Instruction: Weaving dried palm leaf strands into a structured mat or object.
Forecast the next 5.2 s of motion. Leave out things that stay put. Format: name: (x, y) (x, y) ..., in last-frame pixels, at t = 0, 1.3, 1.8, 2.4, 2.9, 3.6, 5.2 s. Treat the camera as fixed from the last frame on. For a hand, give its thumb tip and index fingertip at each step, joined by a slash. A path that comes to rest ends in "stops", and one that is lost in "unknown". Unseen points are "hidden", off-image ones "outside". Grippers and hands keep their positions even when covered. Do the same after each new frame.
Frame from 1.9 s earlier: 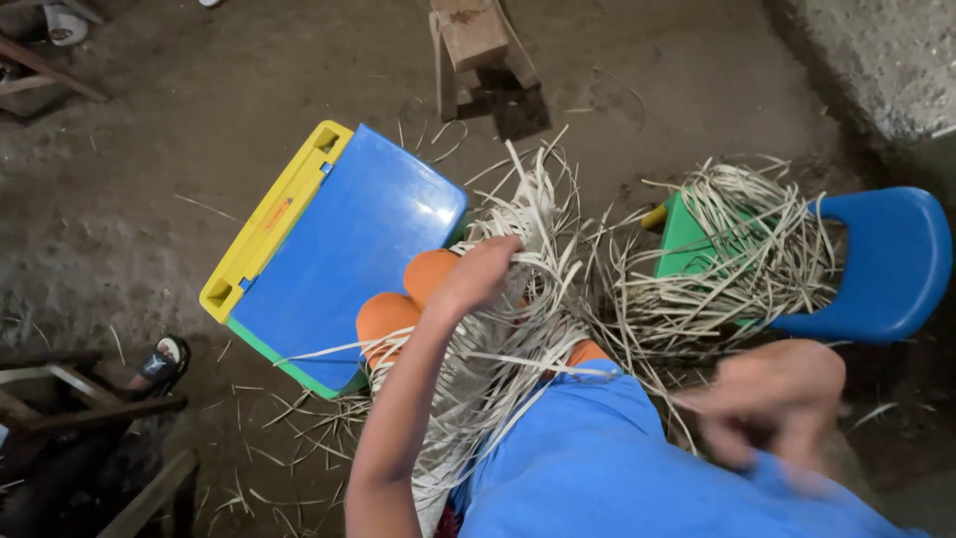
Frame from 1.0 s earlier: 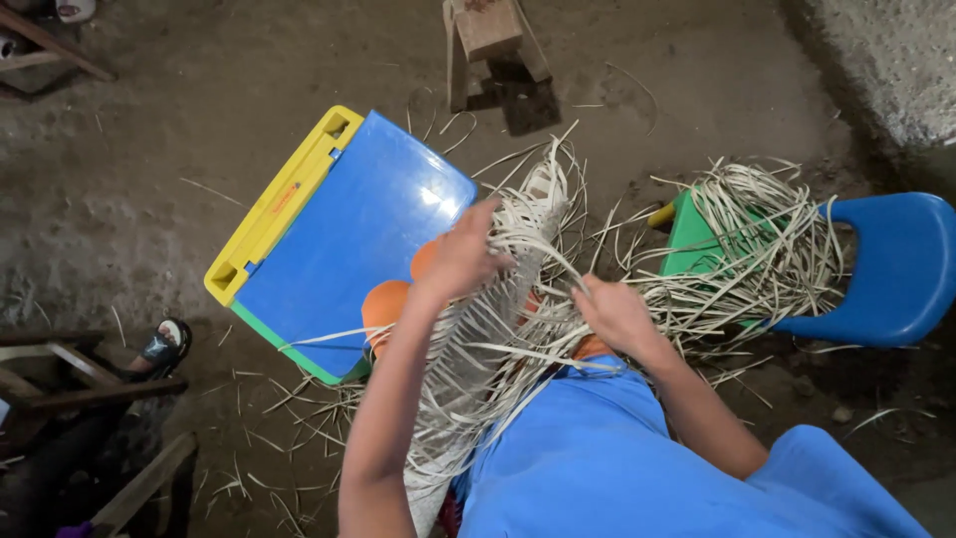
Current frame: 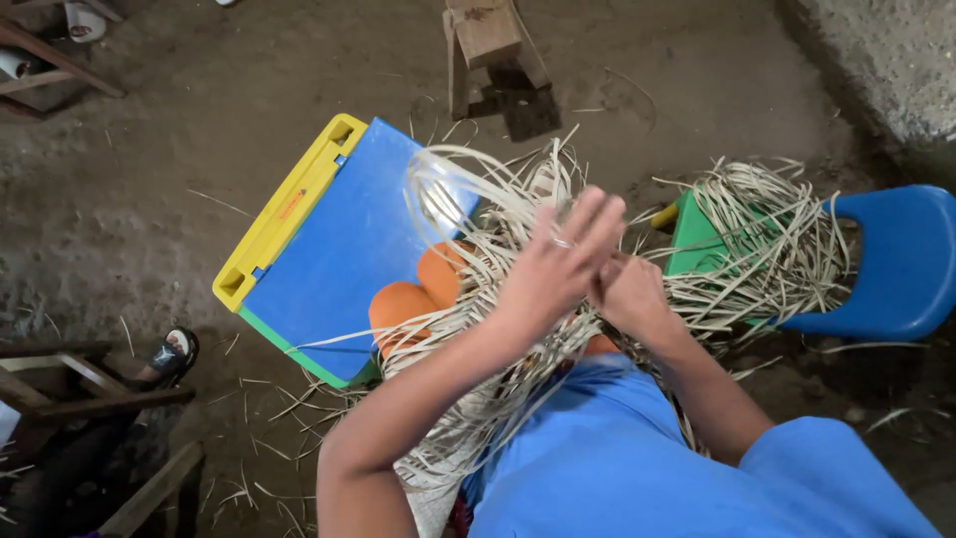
left hand: (589, 239)/(602, 216) (420, 190)/(419, 196) (600, 248)/(582, 250) (326, 145)/(321, 140) (563, 327)/(553, 294) (536, 300)/(534, 289) unknown
right hand: (589, 273)/(595, 272) (581, 272)/(589, 286) (573, 286)/(567, 295) (561, 317)/(593, 261) (551, 266)/(547, 265) (522, 265)/(527, 264) (532, 257)/(528, 254)

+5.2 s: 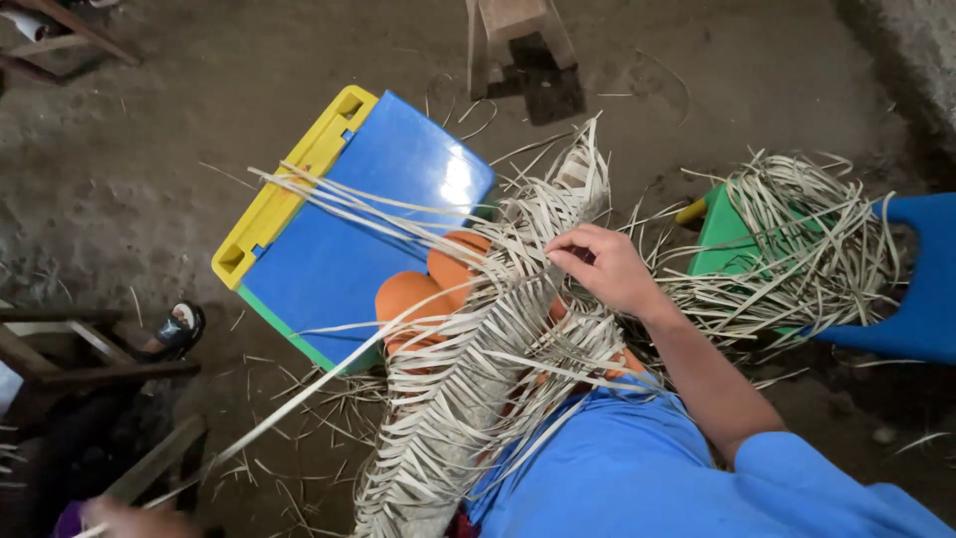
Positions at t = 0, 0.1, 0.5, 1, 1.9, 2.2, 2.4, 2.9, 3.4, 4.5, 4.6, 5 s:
right hand: (553, 259)/(548, 255) (552, 262)/(545, 257) (555, 266)/(546, 256) (555, 272)/(548, 271) (590, 245)/(591, 243) (557, 249)/(552, 246) (538, 246)/(526, 231) (541, 172)/(543, 148) (527, 222)/(522, 218) (489, 279)/(489, 270) (492, 284)/(492, 277) (501, 307)/(502, 301)

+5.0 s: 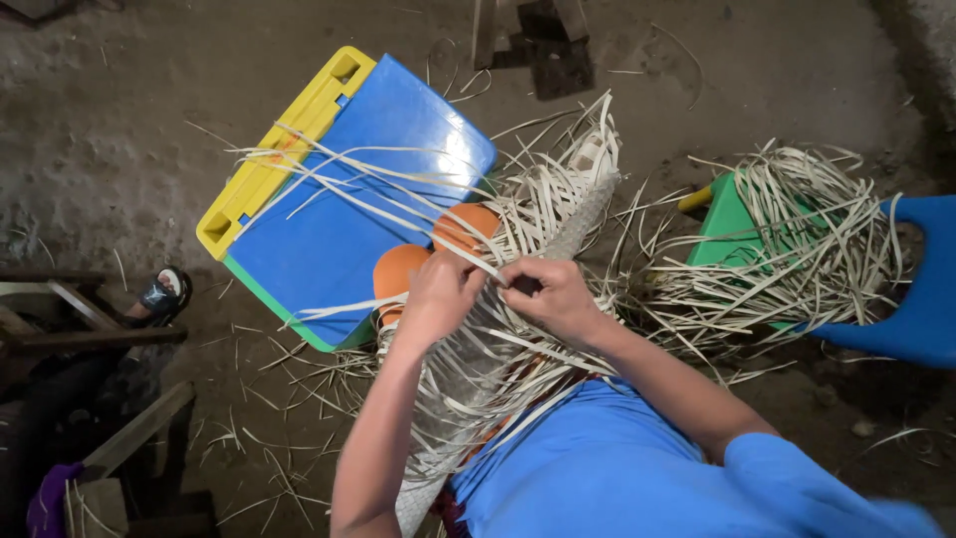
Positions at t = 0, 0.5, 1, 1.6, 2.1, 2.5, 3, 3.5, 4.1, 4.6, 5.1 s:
left hand: (477, 272)/(477, 288) (487, 271)/(482, 272) (494, 267)/(501, 268) (498, 276)/(500, 273) (494, 268)/(497, 267) (499, 267)/(496, 273) (501, 265)/(495, 276) (501, 274)/(494, 281) (498, 268)/(490, 284) (514, 267)/(500, 281) (508, 264)/(499, 276)
right hand: (504, 293)/(505, 286) (530, 267)/(527, 257) (509, 277)/(509, 283) (510, 253)/(515, 266) (520, 278)/(527, 280) (518, 302)/(518, 290) (525, 287)/(520, 292) (523, 265)/(524, 279) (511, 249)/(518, 258) (525, 291)/(529, 279) (574, 301)/(538, 248)

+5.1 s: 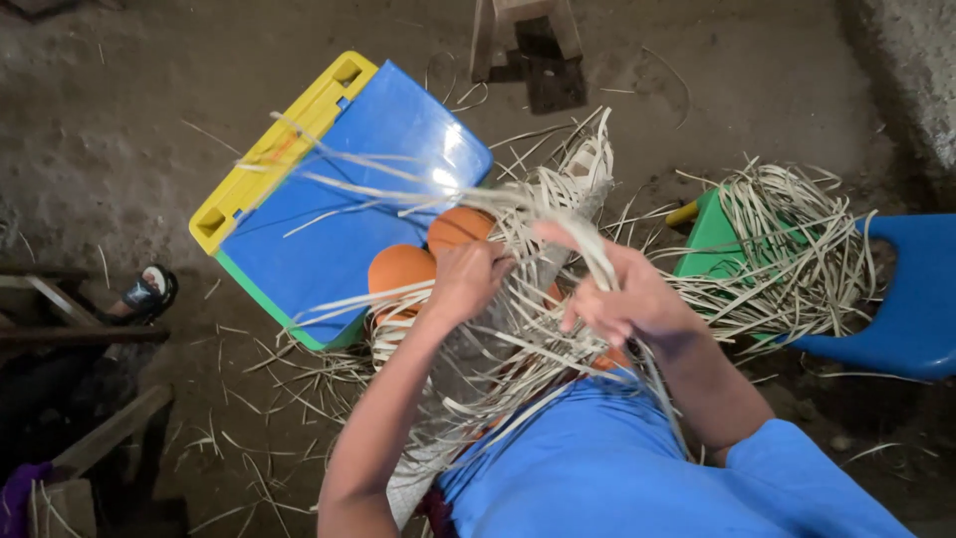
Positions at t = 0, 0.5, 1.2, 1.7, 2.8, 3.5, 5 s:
left hand: (508, 265)/(499, 276) (509, 266)/(495, 283) (506, 273)/(497, 280) (507, 262)/(496, 276) (515, 263)/(500, 270) (521, 274)/(508, 275) (528, 264)/(514, 266)
right hand: (573, 296)/(540, 245) (529, 286)/(522, 290) (523, 248)/(532, 262) (534, 286)/(541, 283) (542, 280)/(537, 277) (547, 227)/(548, 246) (575, 289)/(561, 266)

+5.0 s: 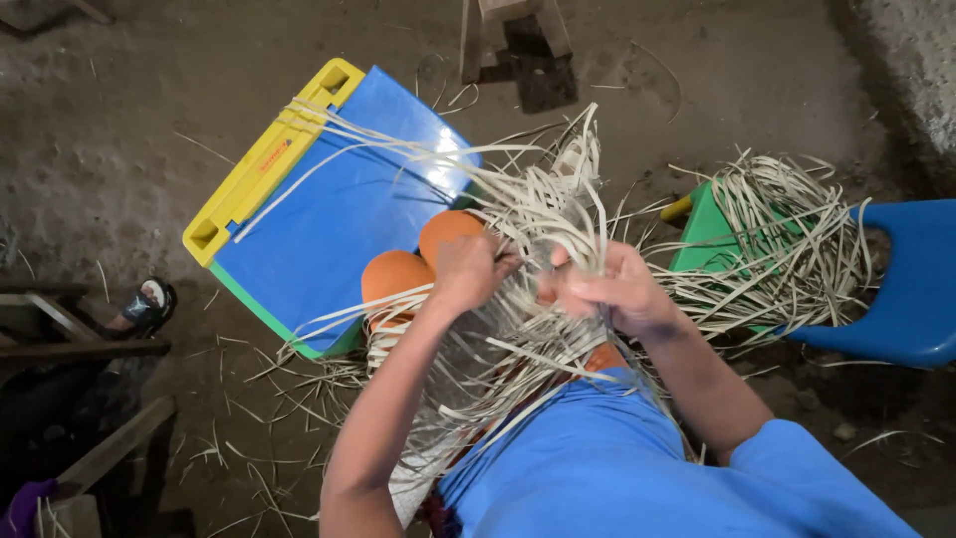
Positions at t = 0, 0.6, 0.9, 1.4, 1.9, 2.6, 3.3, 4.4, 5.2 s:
left hand: (519, 264)/(505, 266) (521, 264)/(504, 272) (517, 264)/(502, 273) (517, 270)/(497, 271) (518, 263)/(492, 267) (524, 262)/(504, 270) (529, 270)/(508, 267) (524, 261)/(508, 266) (516, 230)/(518, 246)
right hand: (564, 288)/(550, 265) (526, 279)/(529, 279) (538, 276)/(539, 286) (537, 244)/(539, 254) (545, 269)/(551, 263) (546, 276)/(549, 267) (544, 242)/(550, 226) (549, 273)/(548, 258) (561, 249)/(559, 227)

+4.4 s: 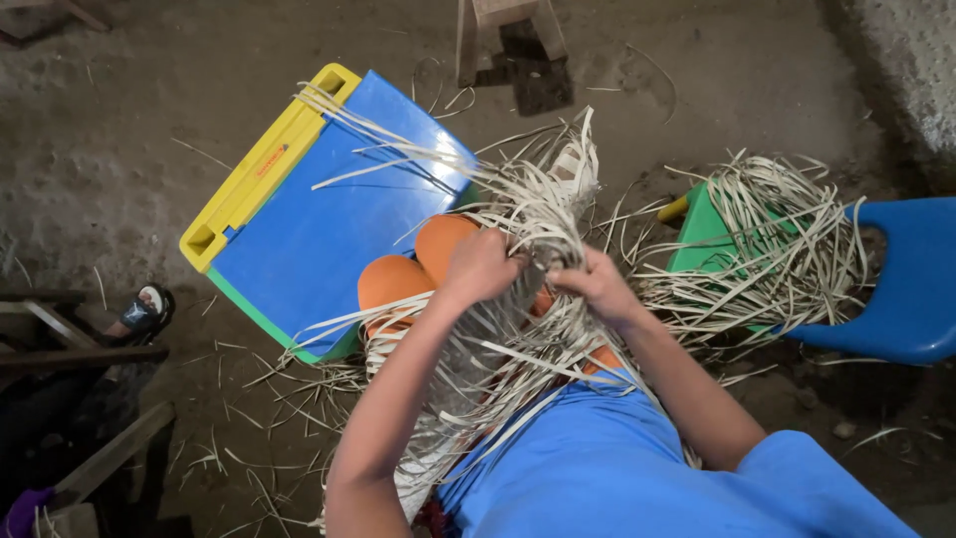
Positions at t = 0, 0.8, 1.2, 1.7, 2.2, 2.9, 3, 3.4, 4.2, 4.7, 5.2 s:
left hand: (521, 264)/(505, 269) (510, 233)/(513, 250) (504, 67)/(521, 71) (711, 385)/(721, 382) (555, 158)/(554, 147) (753, 320)/(783, 295) (609, 294)/(639, 235) (545, 257)/(570, 240) (546, 257)/(569, 187) (604, 257)/(594, 249) (506, 185)/(521, 187)
right hand: (545, 275)/(544, 261) (556, 252)/(554, 230) (550, 280)/(537, 257) (569, 276)/(576, 285) (558, 294)/(553, 289) (573, 287)/(573, 281) (576, 286)/(571, 299) (563, 339)/(587, 342) (593, 292)/(599, 282) (597, 296)/(608, 263) (582, 335)/(605, 312)

